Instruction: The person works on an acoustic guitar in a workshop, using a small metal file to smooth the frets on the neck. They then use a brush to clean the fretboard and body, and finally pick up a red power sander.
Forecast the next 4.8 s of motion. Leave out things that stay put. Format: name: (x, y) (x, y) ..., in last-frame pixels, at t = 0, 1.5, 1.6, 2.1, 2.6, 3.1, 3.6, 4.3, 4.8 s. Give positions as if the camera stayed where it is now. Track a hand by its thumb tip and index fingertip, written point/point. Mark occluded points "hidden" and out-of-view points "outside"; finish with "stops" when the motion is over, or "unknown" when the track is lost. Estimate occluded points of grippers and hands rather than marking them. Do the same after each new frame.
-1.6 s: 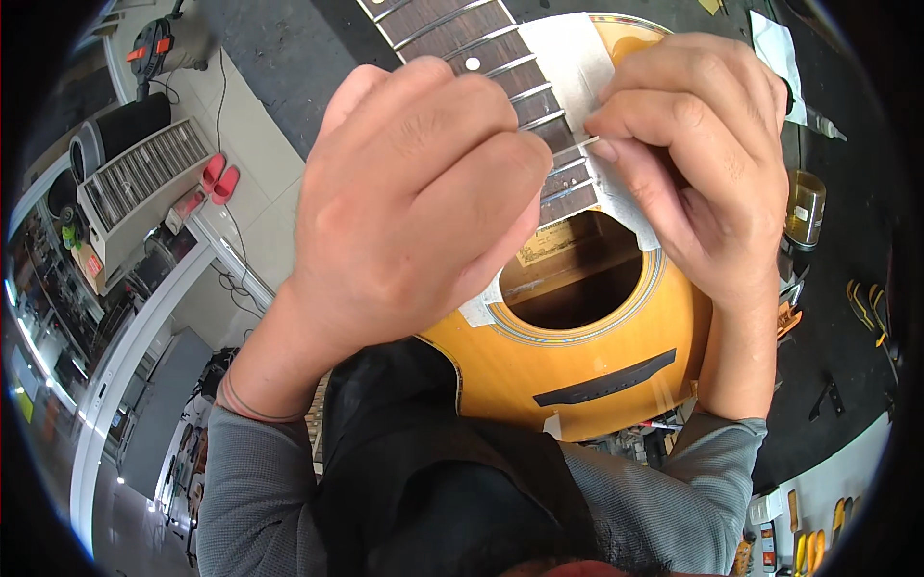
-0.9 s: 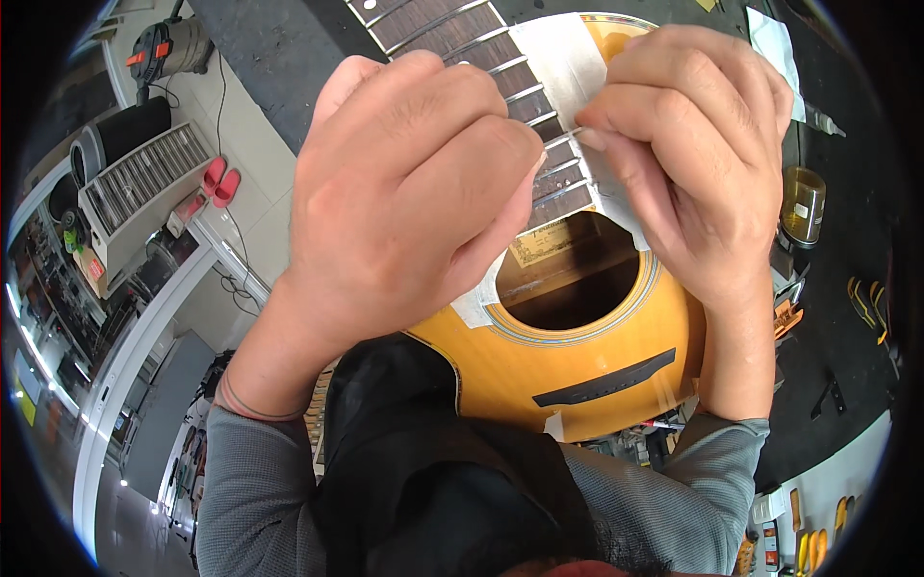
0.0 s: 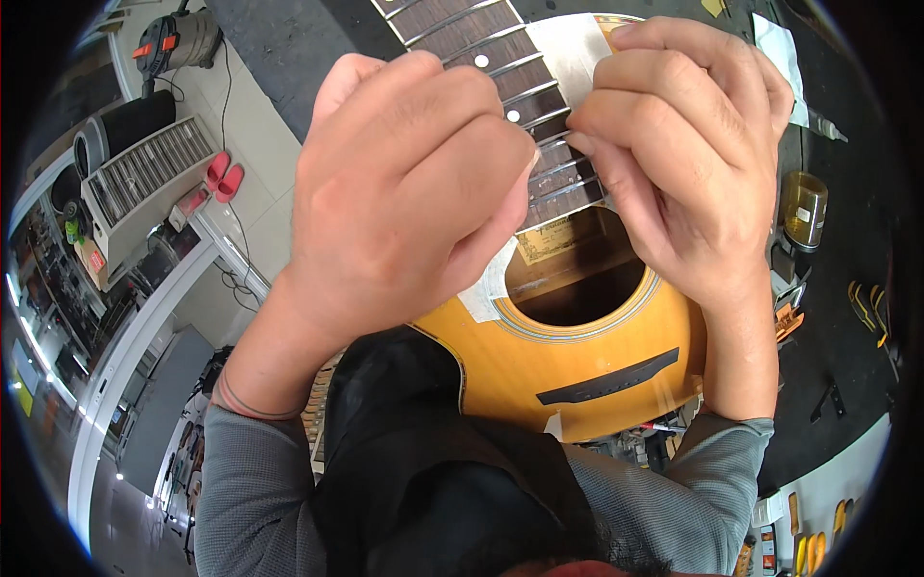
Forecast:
small metal blade: (553, 138) (536, 129) (533, 154) (536, 165) (531, 127) (541, 165) (540, 122) (552, 130) (540, 142)
left hand: (490, 146)/(508, 149) (476, 144)/(497, 141) (473, 158)/(492, 153) (473, 162)/(493, 158) (476, 153)/(492, 147) (478, 164)/(493, 160) (471, 132)/(492, 124) (490, 149)/(513, 141) (469, 159)/(485, 151)
right hand: (603, 141)/(601, 120) (569, 123)/(577, 105) (558, 130)/(562, 118) (564, 138)/(562, 129) (573, 123)/(565, 111) (583, 127)/(579, 117) (579, 108)/(592, 76) (587, 132)/(589, 112) (569, 135)/(564, 77)

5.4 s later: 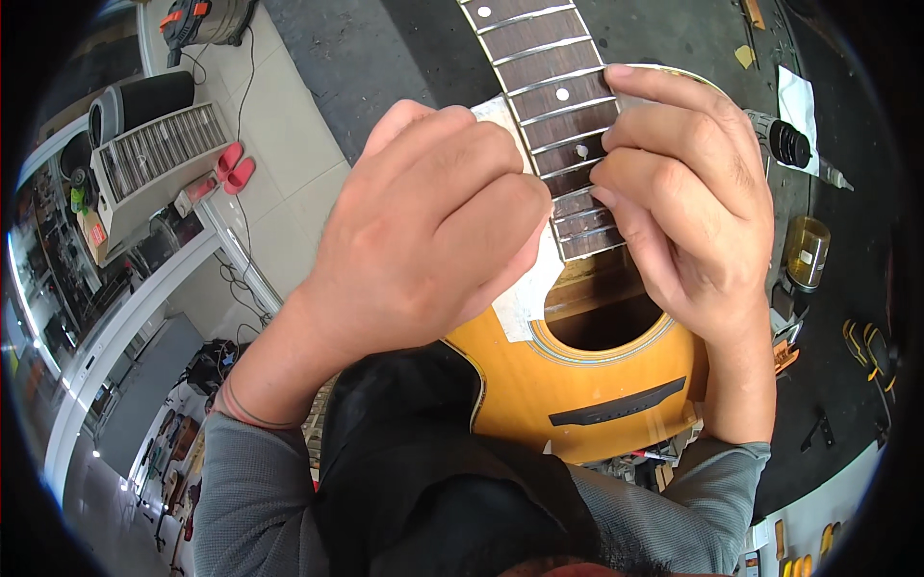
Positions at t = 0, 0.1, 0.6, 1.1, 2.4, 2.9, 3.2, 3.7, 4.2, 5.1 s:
small metal blade: (572, 192) (572, 177) (579, 172) (564, 210) hidden (613, 160) (612, 187) (606, 185) (593, 174) (574, 183)
left hand: (509, 205)/(533, 198) (507, 193)/(531, 184) (512, 186)/(538, 177) (502, 208)/(525, 201) (524, 168)/(553, 153) (536, 175)/(568, 165) (541, 191)/(570, 183) (534, 194)/(567, 182) (522, 192)/(551, 175) (505, 208)/(529, 193)
right hand: (623, 190)/(624, 173) (622, 178)/(621, 165) (629, 167)/(629, 157) (609, 195)/(606, 179) (683, 164)/(700, 107) (647, 162)/(661, 145) (649, 187)/(662, 168) (649, 182)/(660, 165) (644, 180)/(652, 162) (625, 191)/(630, 171)

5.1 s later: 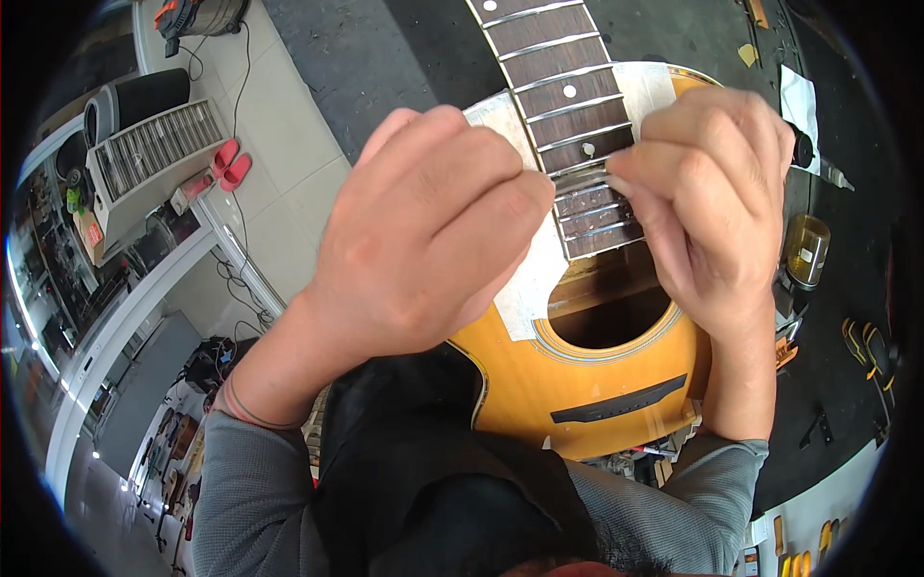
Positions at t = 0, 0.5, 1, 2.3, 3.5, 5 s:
small metal blade: (580, 180) (622, 138) (615, 156) (621, 158) (607, 164) (589, 140)
left hand: (510, 205)/(535, 190) (535, 158)/(562, 146) (543, 166)/(573, 159) (553, 160)/(575, 154) (542, 161)/(563, 161) (519, 146)/(545, 145)
right hand: (630, 189)/(637, 169) (660, 137)/(667, 116) (651, 155)/(659, 138) (658, 152)/(666, 134) (645, 154)/(653, 138) (622, 144)/(631, 122)

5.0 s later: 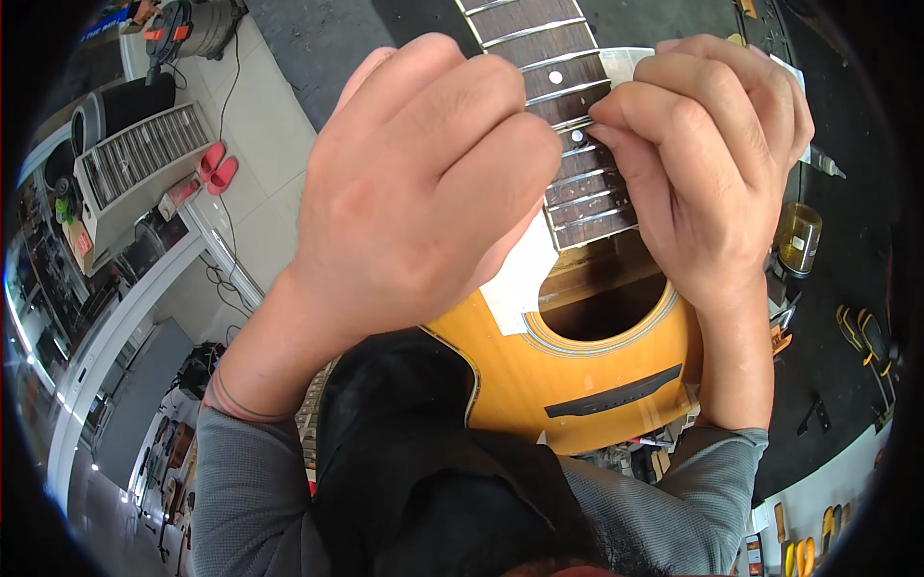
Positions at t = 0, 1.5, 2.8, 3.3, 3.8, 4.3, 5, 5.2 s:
small metal blade: (575, 128) (558, 132) (550, 151) (548, 148) (549, 144) (545, 148) (552, 168) (563, 129)
left hand: (503, 136)/(529, 134) (492, 146)/(512, 144) (483, 163)/(510, 155) (474, 160)/(501, 154) (474, 161)/(497, 150) (474, 170)/(500, 158) (486, 178)/(511, 169) (493, 151)/(520, 140)
right hand: (609, 133)/(618, 109) (600, 128)/(603, 111) (596, 153)/(599, 132) (593, 148)/(598, 131) (590, 147)/(598, 129) (593, 153)/(595, 133) (603, 161)/(604, 141) (612, 127)/(611, 105)

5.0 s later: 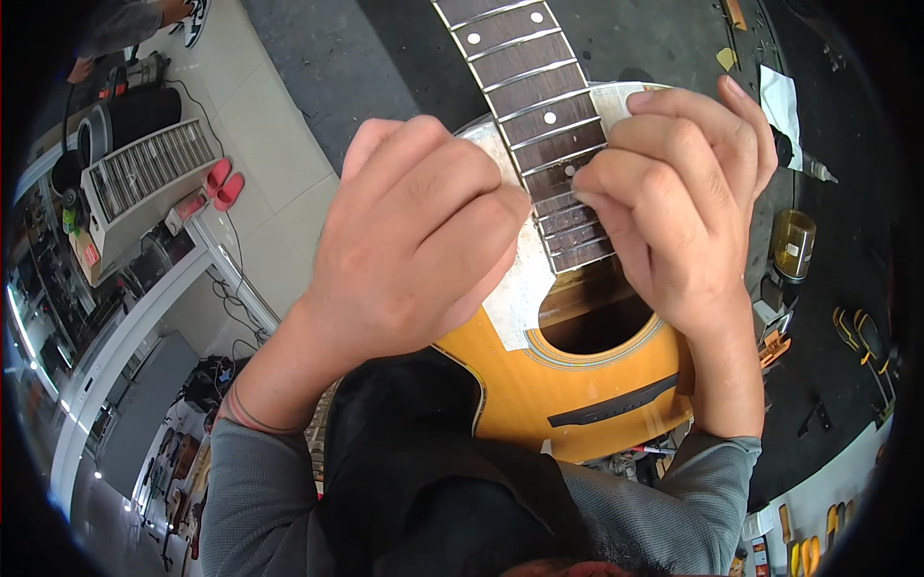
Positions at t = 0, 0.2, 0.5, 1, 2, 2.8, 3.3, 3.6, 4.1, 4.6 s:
small metal blade: (552, 199) (561, 163) (575, 158) (584, 158) (603, 156) (261, 405) (288, 426) (425, 446) (518, 406) (273, 366)
left hand: (491, 208)/(514, 203) (497, 184)/(522, 177) (509, 172)/(535, 164) (526, 177)/(546, 171) (537, 184)/(566, 170) (212, 468)/(200, 467) (177, 437)/(174, 429) (209, 429)/(212, 417) unknown
right hand: (598, 189)/(599, 174) (606, 157)/(605, 141) (612, 151)/(619, 134) (624, 171)/(635, 148) (645, 163)/(658, 148) (273, 429)/(279, 425) (281, 428)/(284, 431) (403, 449)/(393, 445) (467, 402)/(426, 408) (222, 355)/(218, 347)

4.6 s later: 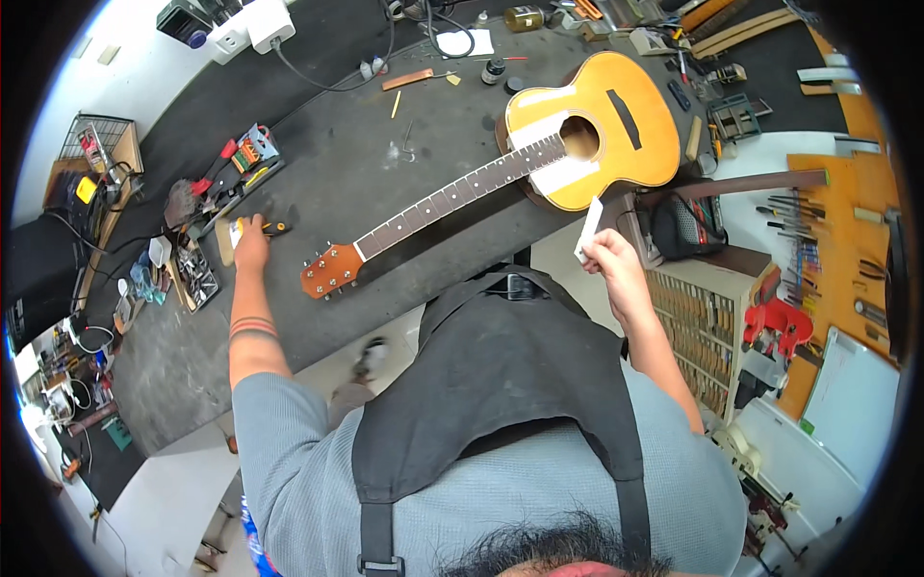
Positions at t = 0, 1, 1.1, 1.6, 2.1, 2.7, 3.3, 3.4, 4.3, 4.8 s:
small metal blade: (589, 228) (578, 114) (596, 103) stops
yellow and black paintbrush: (245, 234) (497, 160) (518, 165) (543, 144) (566, 157) (559, 123) (525, 138) (537, 155) (532, 164) (511, 184)
left hand: (261, 234)/(261, 224) (489, 149)/(484, 147) (511, 153)/(507, 154) (521, 154)/(512, 145) (582, 136)/(574, 134) (540, 131)/(533, 125) (495, 144)/(494, 145) (522, 147)/(521, 150) (478, 184)/(453, 168) (417, 215)/(391, 207)
right hand: (588, 245)/(587, 251) (581, 128)/(581, 134) (596, 114)/(597, 121) stops

